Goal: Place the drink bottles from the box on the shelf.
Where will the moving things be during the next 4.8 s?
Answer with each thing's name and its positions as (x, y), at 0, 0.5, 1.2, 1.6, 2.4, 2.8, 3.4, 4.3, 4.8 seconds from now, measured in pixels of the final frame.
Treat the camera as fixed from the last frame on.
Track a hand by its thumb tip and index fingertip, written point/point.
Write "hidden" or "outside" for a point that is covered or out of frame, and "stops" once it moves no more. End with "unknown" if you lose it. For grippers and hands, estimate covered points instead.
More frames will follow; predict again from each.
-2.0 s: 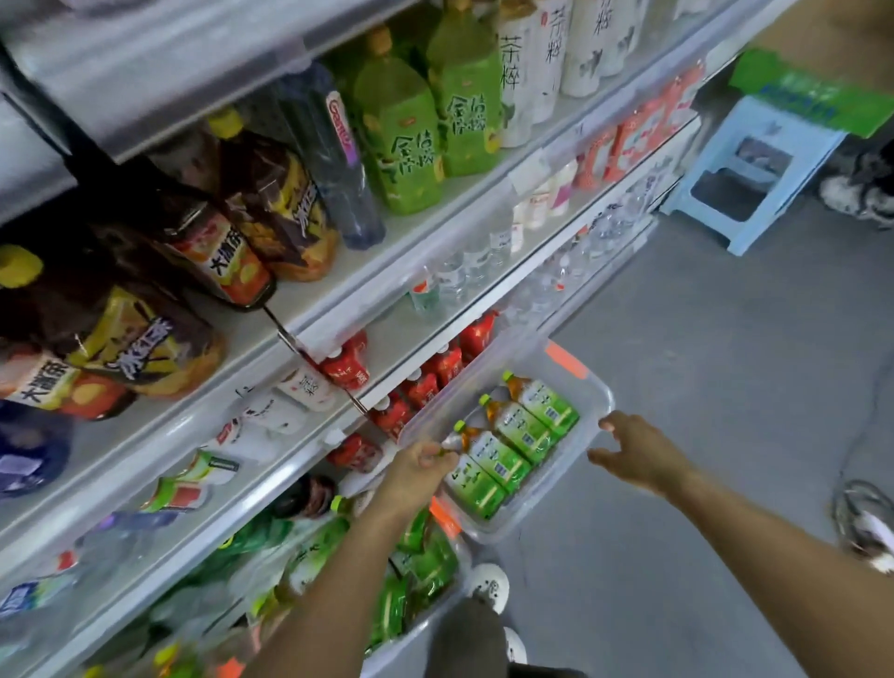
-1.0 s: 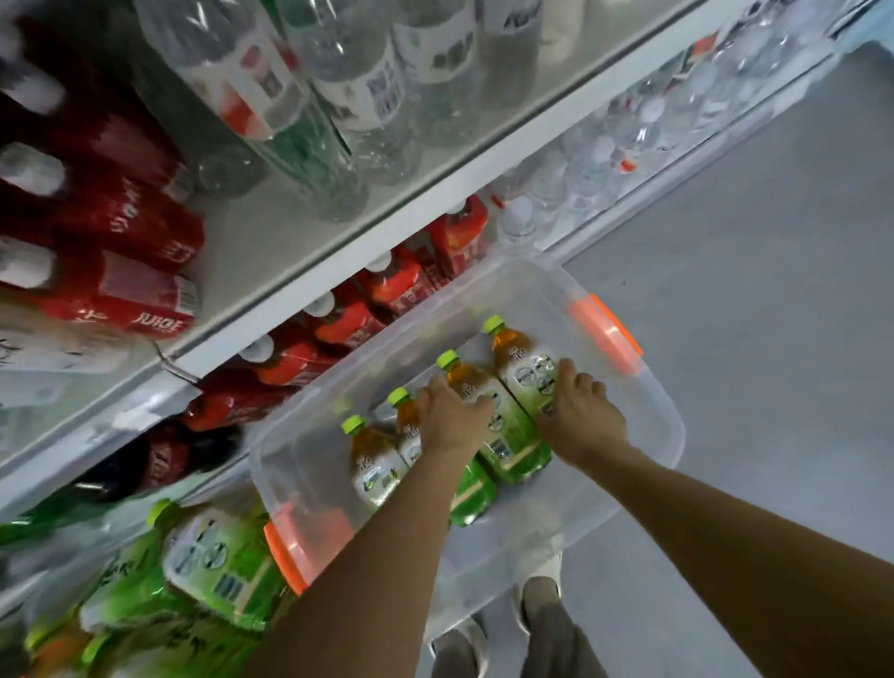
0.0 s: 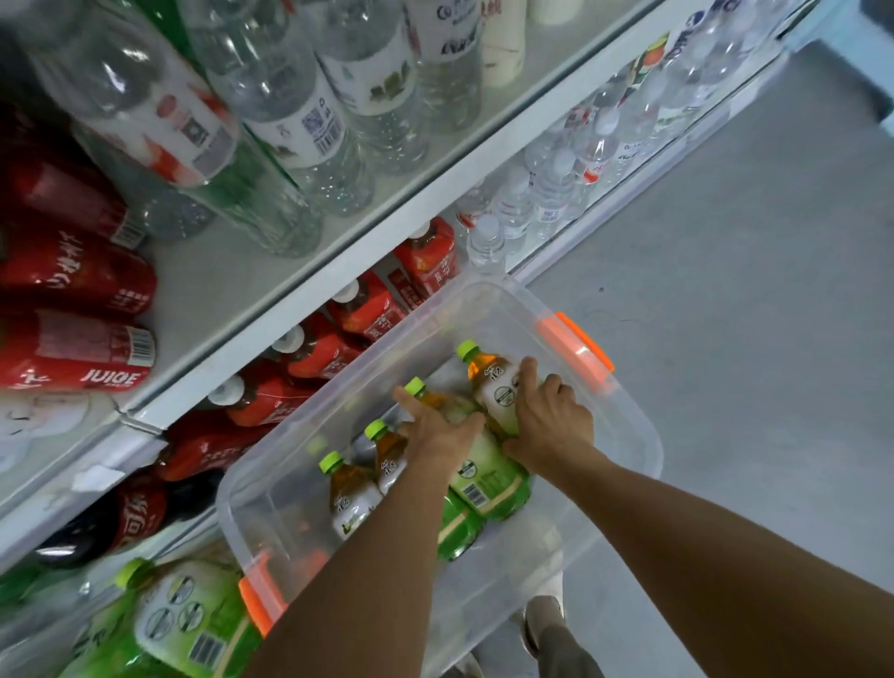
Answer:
green tea bottle with green cap: (499, 390) (534, 456) hidden hidden hidden hidden hidden hidden hidden
green tea bottle with green cap: (475, 454) (311, 583) hidden hidden hidden hidden hidden hidden hidden
left hand: (477, 418)/(388, 387) (337, 531)/(273, 448) unknown
right hand: (502, 439)/(532, 355) (528, 545)/(548, 461) unknown

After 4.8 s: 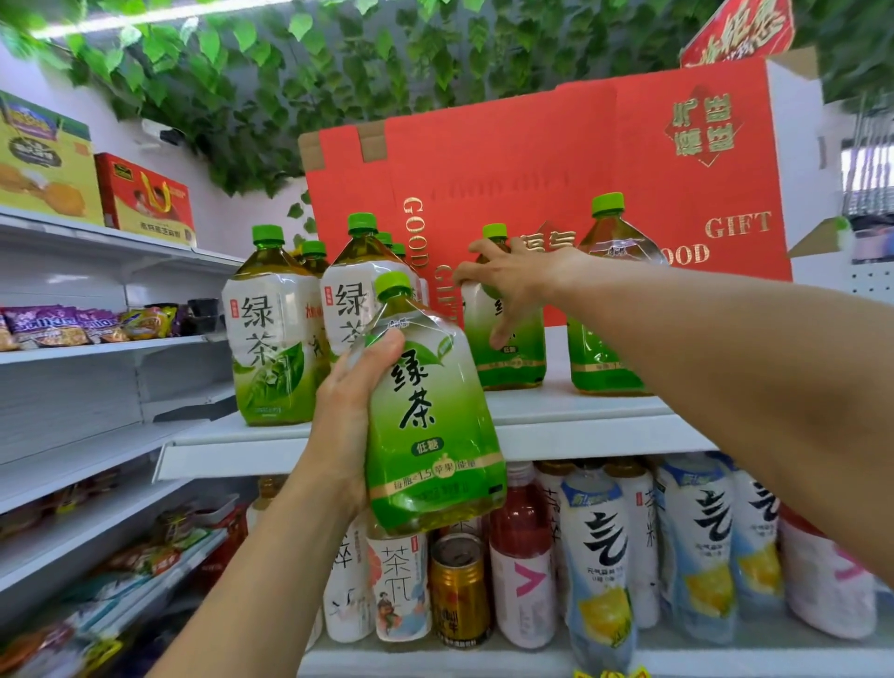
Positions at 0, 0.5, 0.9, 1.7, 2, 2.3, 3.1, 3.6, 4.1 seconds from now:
green tea bottle with green cap: (615, 294) (615, 294) (601, 304) (579, 304) stops
green tea bottle with green cap: (426, 412) (433, 405) (466, 398) (469, 393) (551, 315) (681, 301) (662, 300) (658, 300) (649, 305)
left hand: (405, 344)/(421, 341) (418, 335)/(421, 335) (453, 328)/(463, 330) (456, 324)/(462, 329) (546, 229)/(506, 244) (528, 321)/(441, 307) (527, 355)/(457, 317) (528, 357)/(458, 316) (608, 404)/(555, 361)
right hand: (496, 353)/(456, 282) (564, 296)/(646, 182) (580, 344)/(622, 314) (571, 299)/(606, 266) (550, 338)/(547, 309) (685, 316)/(679, 293) (653, 316)/(666, 306) (653, 314)/(673, 309) (755, 422)/(740, 359)

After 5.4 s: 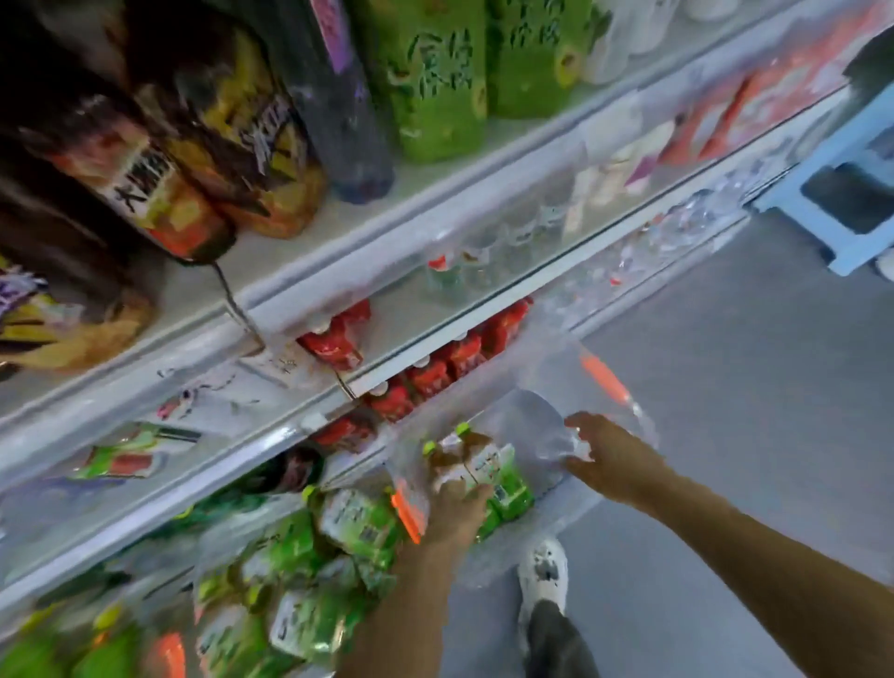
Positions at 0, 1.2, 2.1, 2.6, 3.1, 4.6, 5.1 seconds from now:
green tea bottle with green cap: (497, 472) (501, 454) outside hidden hidden hidden hidden
green tea bottle with green cap: (458, 486) (470, 485) outside hidden hidden hidden hidden
left hand: (493, 492)/(483, 503) (492, 488)/(437, 479) outside/(106, 558) unknown
right hand: (557, 459)/(566, 420) (510, 484)/(522, 445) outside/(301, 574) unknown

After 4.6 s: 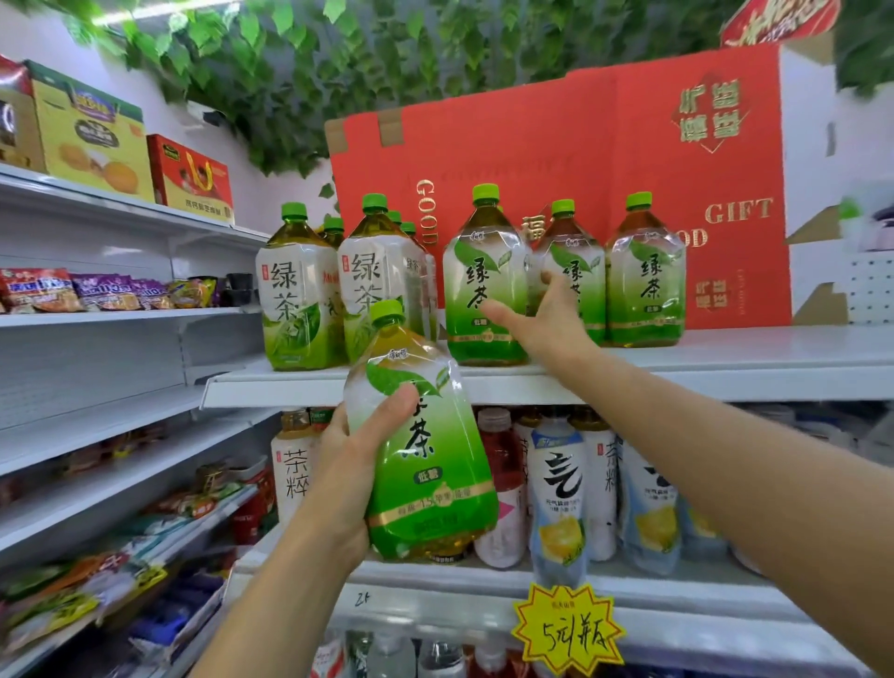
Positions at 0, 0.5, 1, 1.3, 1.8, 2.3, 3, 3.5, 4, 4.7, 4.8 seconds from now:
green tea bottle with green cap: (486, 284) (485, 244) (495, 268) (490, 271) (488, 275) (486, 283) stops
green tea bottle with green cap: (419, 440) (554, 300) (611, 274) (597, 275) (586, 276) (592, 266) stops
left hand: (419, 401)/(409, 390) (557, 263)/(508, 244) (547, 322)/(445, 259) (548, 320)/(445, 264) (533, 308)/(450, 268) (712, 505)/(635, 421) outside outside outside outside outside
right hand: (475, 301)/(536, 269) (525, 356)/(551, 286) (586, 295)/(620, 256) (575, 297)/(616, 250) (564, 300)/(621, 255) (791, 507)/(805, 423) outside outside outside outside outside

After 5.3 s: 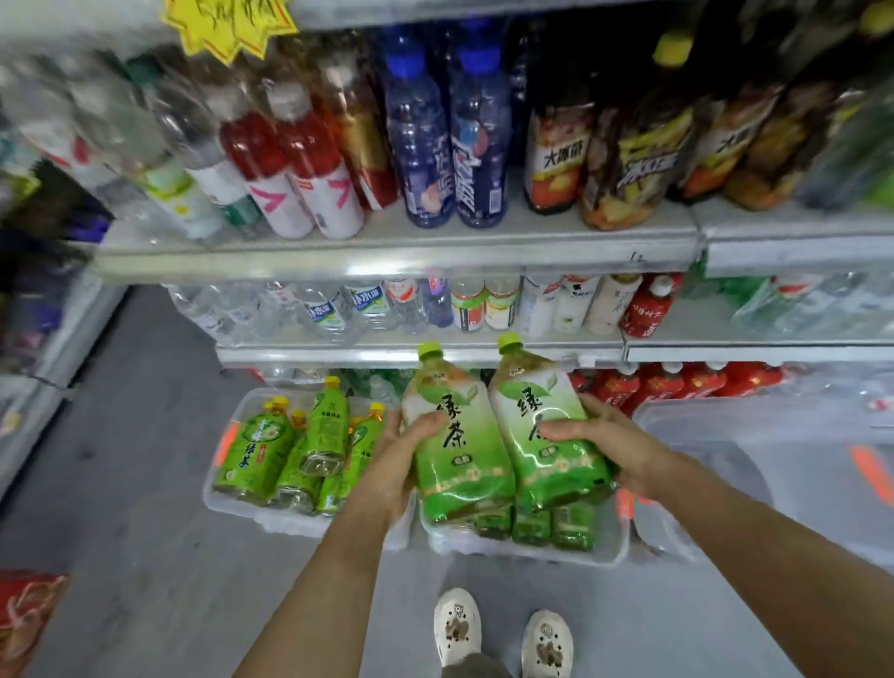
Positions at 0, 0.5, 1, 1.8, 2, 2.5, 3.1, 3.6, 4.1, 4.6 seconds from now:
green tea bottle with green cap: (548, 431) (601, 269) outside hidden hidden hidden hidden hidden hidden hidden
green tea bottle with green cap: (455, 440) (440, 321) outside hidden hidden hidden hidden hidden hidden hidden
left hand: (449, 424)/(436, 408) (455, 254)/(420, 241) unknown
right hand: (539, 439)/(558, 396) (610, 237)/(571, 249) unknown

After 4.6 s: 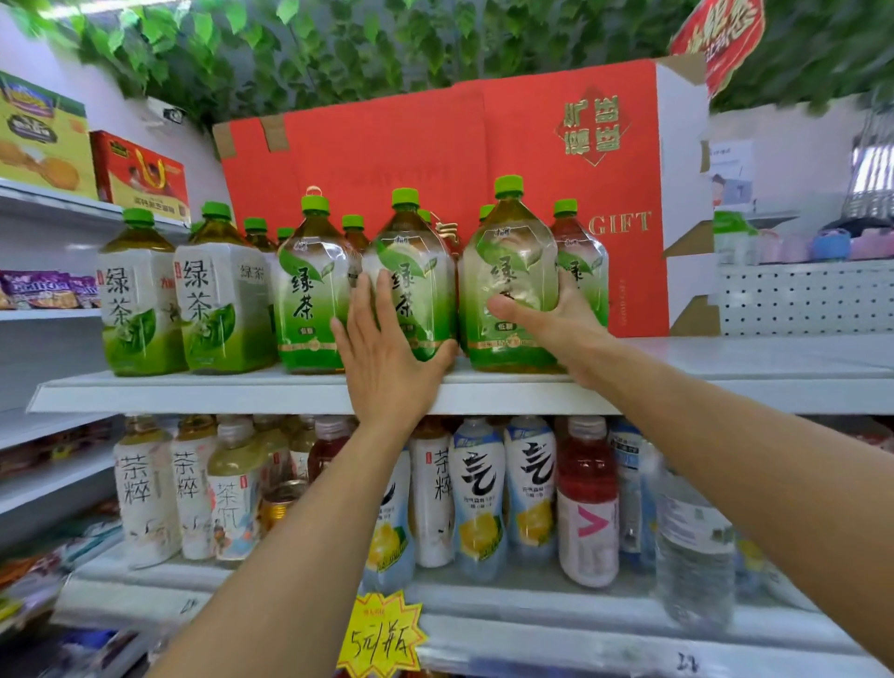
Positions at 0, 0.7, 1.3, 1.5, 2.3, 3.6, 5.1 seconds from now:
green tea bottle with green cap: (511, 284) (502, 284) (495, 339) stops
green tea bottle with green cap: hidden hidden hidden outside outside outside (850, 270)
green tea bottle with green cap: hidden hidden hidden outside outside outside (605, 341)
left hand: (451, 338)/(377, 270) (447, 337)/(389, 271) (474, 614)/(444, 533) outside outside outside (556, 260)/(494, 292)
right hand: (483, 297)/(539, 260) (478, 305)/(544, 258) (523, 600)/(534, 531) outside outside outside (737, 241)/(749, 240)

